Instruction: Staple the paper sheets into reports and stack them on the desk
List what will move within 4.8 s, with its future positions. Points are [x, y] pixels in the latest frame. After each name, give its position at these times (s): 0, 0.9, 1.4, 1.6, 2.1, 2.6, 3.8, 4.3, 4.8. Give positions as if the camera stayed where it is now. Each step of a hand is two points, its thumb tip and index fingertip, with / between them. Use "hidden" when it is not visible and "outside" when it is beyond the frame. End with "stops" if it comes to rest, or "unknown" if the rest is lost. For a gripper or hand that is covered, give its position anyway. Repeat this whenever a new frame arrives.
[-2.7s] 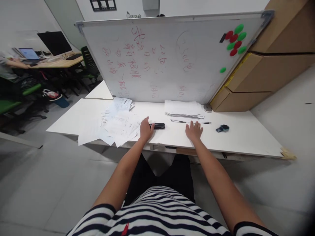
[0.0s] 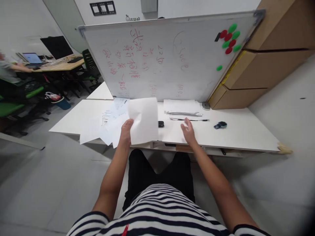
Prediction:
white paper report: [143, 121] [169, 132] [170, 127] [172, 130] [170, 129] [172, 131] [181, 141] [176, 142] [175, 143]
left hand: [132, 119]/[135, 119] [168, 135]/[160, 118] [162, 129]/[161, 126] [162, 129]/[163, 126] [162, 130]/[161, 128] [164, 129]/[165, 129] [160, 128]/[158, 124] [162, 130]/[160, 126] [165, 118]/[165, 118]
right hand: [183, 124]/[186, 117] [180, 133]/[176, 133] [183, 131]/[195, 121] [184, 130]/[193, 121] [184, 132]/[183, 129] [185, 134]/[185, 134] [195, 149]/[194, 147] [189, 147]/[188, 146] [187, 149]/[186, 148]

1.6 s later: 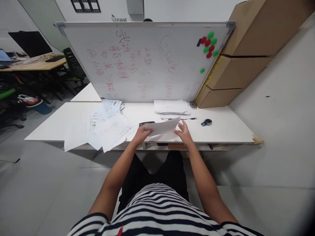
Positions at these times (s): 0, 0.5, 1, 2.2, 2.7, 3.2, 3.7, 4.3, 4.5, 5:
black stapler: [146, 123] [146, 123] [146, 123] [150, 127] [151, 127] [153, 129] [144, 128] [152, 130] stops
white paper report: [162, 130] [160, 129] [163, 131] [172, 140] [168, 142] [167, 143] [166, 143] [166, 144] [167, 144] [172, 142]
left hand: [153, 129]/[154, 127] [153, 130]/[152, 129] [154, 130]/[155, 129] [151, 128]/[149, 125] [153, 131]/[151, 127] [155, 119]/[155, 119] [160, 124]/[158, 122] [160, 122]/[157, 120] [156, 121]/[155, 119] [152, 126]/[149, 128]
right hand: [174, 129]/[182, 120] [174, 131]/[173, 128] [175, 133]/[175, 133] [185, 146]/[184, 145] [179, 145]/[178, 144] [178, 147]/[177, 146] [178, 148]/[177, 147] [177, 148]/[176, 147] [178, 148]/[177, 147] [188, 146]/[187, 146]

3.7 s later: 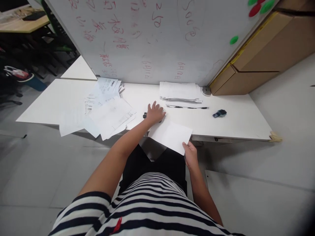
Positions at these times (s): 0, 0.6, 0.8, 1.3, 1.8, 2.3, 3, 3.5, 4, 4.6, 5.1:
black stapler: [147, 116] [156, 119] [157, 120] [155, 120] [155, 120] [155, 119] [151, 113] stops
white paper report: [171, 135] [171, 137] [172, 138] [178, 136] [182, 138] [179, 136] [177, 90] [179, 92] stops
left hand: [165, 113]/[163, 110] [165, 110]/[162, 108] [161, 109]/[160, 107] [155, 115]/[152, 117] [154, 114]/[151, 117] [154, 114]/[151, 117] [157, 115]/[151, 107] [156, 116]/[154, 109] [145, 110]/[139, 104] [131, 114]/[129, 110] [129, 115]/[130, 116]
right hand: [183, 143]/[182, 140] [182, 143]/[180, 140] [184, 143]/[182, 141] [196, 143]/[194, 141] [198, 144]/[197, 143] [195, 142]/[194, 141] [191, 92]/[196, 89] [178, 115]/[181, 109] [177, 117]/[179, 112] unknown

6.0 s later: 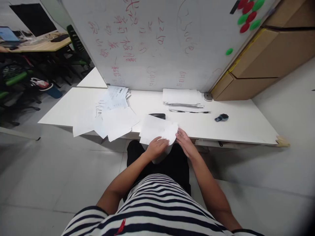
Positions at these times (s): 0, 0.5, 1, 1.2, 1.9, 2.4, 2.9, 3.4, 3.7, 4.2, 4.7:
white paper report: [158, 131] [167, 138] [167, 136] [166, 131] [169, 120] [167, 126] [169, 127] [173, 131] [186, 139] [181, 137] [179, 138]
left hand: [166, 146]/[170, 144] [169, 154]/[171, 146] [154, 131]/[150, 121] [152, 125]/[152, 121] [155, 126]/[154, 122] [157, 124]/[155, 118] [158, 127]/[159, 125] [160, 127]/[161, 125] [161, 119]/[159, 113] [162, 122]/[160, 118] [162, 122]/[161, 117]
right hand: [178, 132]/[178, 128] [179, 144]/[187, 136] [187, 139]/[179, 135] [185, 130]/[180, 126] [182, 129]/[180, 128] [179, 129]/[178, 126] [177, 134]/[176, 133] [182, 140]/[181, 140] [196, 148]/[196, 146] [192, 145]/[191, 143] [190, 145]/[189, 144]

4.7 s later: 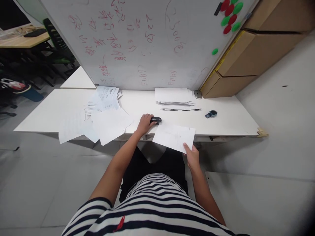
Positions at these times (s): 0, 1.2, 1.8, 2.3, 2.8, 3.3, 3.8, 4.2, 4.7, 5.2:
black stapler: [155, 120] [159, 121] [150, 119] [151, 119] [155, 121] [155, 119] [153, 118] [155, 118] [155, 116] [153, 112]
white paper report: [174, 137] [172, 136] [172, 136] [172, 136] [174, 135] [192, 126] [177, 132] [176, 133] [178, 129] [173, 93]
left hand: [156, 122]/[154, 117] [158, 121]/[160, 115] [171, 113]/[167, 106] [164, 105]/[164, 104] [150, 116]/[151, 119] [155, 122]/[151, 118] [153, 121]/[152, 119] [154, 122]/[152, 119] [154, 119]/[150, 115] [153, 116]/[145, 110]
right hand: [184, 143]/[184, 142] [183, 141]/[181, 139] [182, 141]/[181, 140] [182, 142]/[181, 141] [186, 141]/[185, 139] [204, 134]/[204, 132] [192, 138]/[191, 134] [190, 139]/[189, 136] [190, 138]/[190, 135] [182, 95]/[182, 96]

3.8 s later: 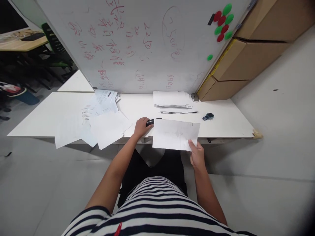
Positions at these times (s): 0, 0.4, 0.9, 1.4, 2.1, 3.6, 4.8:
black stapler: [152, 121] [153, 121] [154, 119] [151, 115] [153, 117] [152, 119] [152, 119]
white paper report: [176, 134] [174, 136] [176, 132] [171, 96] [172, 99] stops
white paper report: [109, 129] [109, 129] [109, 129] [109, 129] [109, 129] [115, 128] [157, 127]
left hand: [152, 124]/[151, 122] [152, 125]/[151, 122] [153, 122]/[149, 118] [152, 119]/[143, 113] [153, 121]/[149, 114] [124, 135]/[126, 135] [137, 124]/[134, 120]
right hand: [190, 141]/[189, 137] [188, 142]/[188, 138] [188, 140]/[188, 137] [180, 98]/[180, 100] [175, 118]/[178, 113] [176, 118]/[178, 115] [167, 133]/[168, 135]

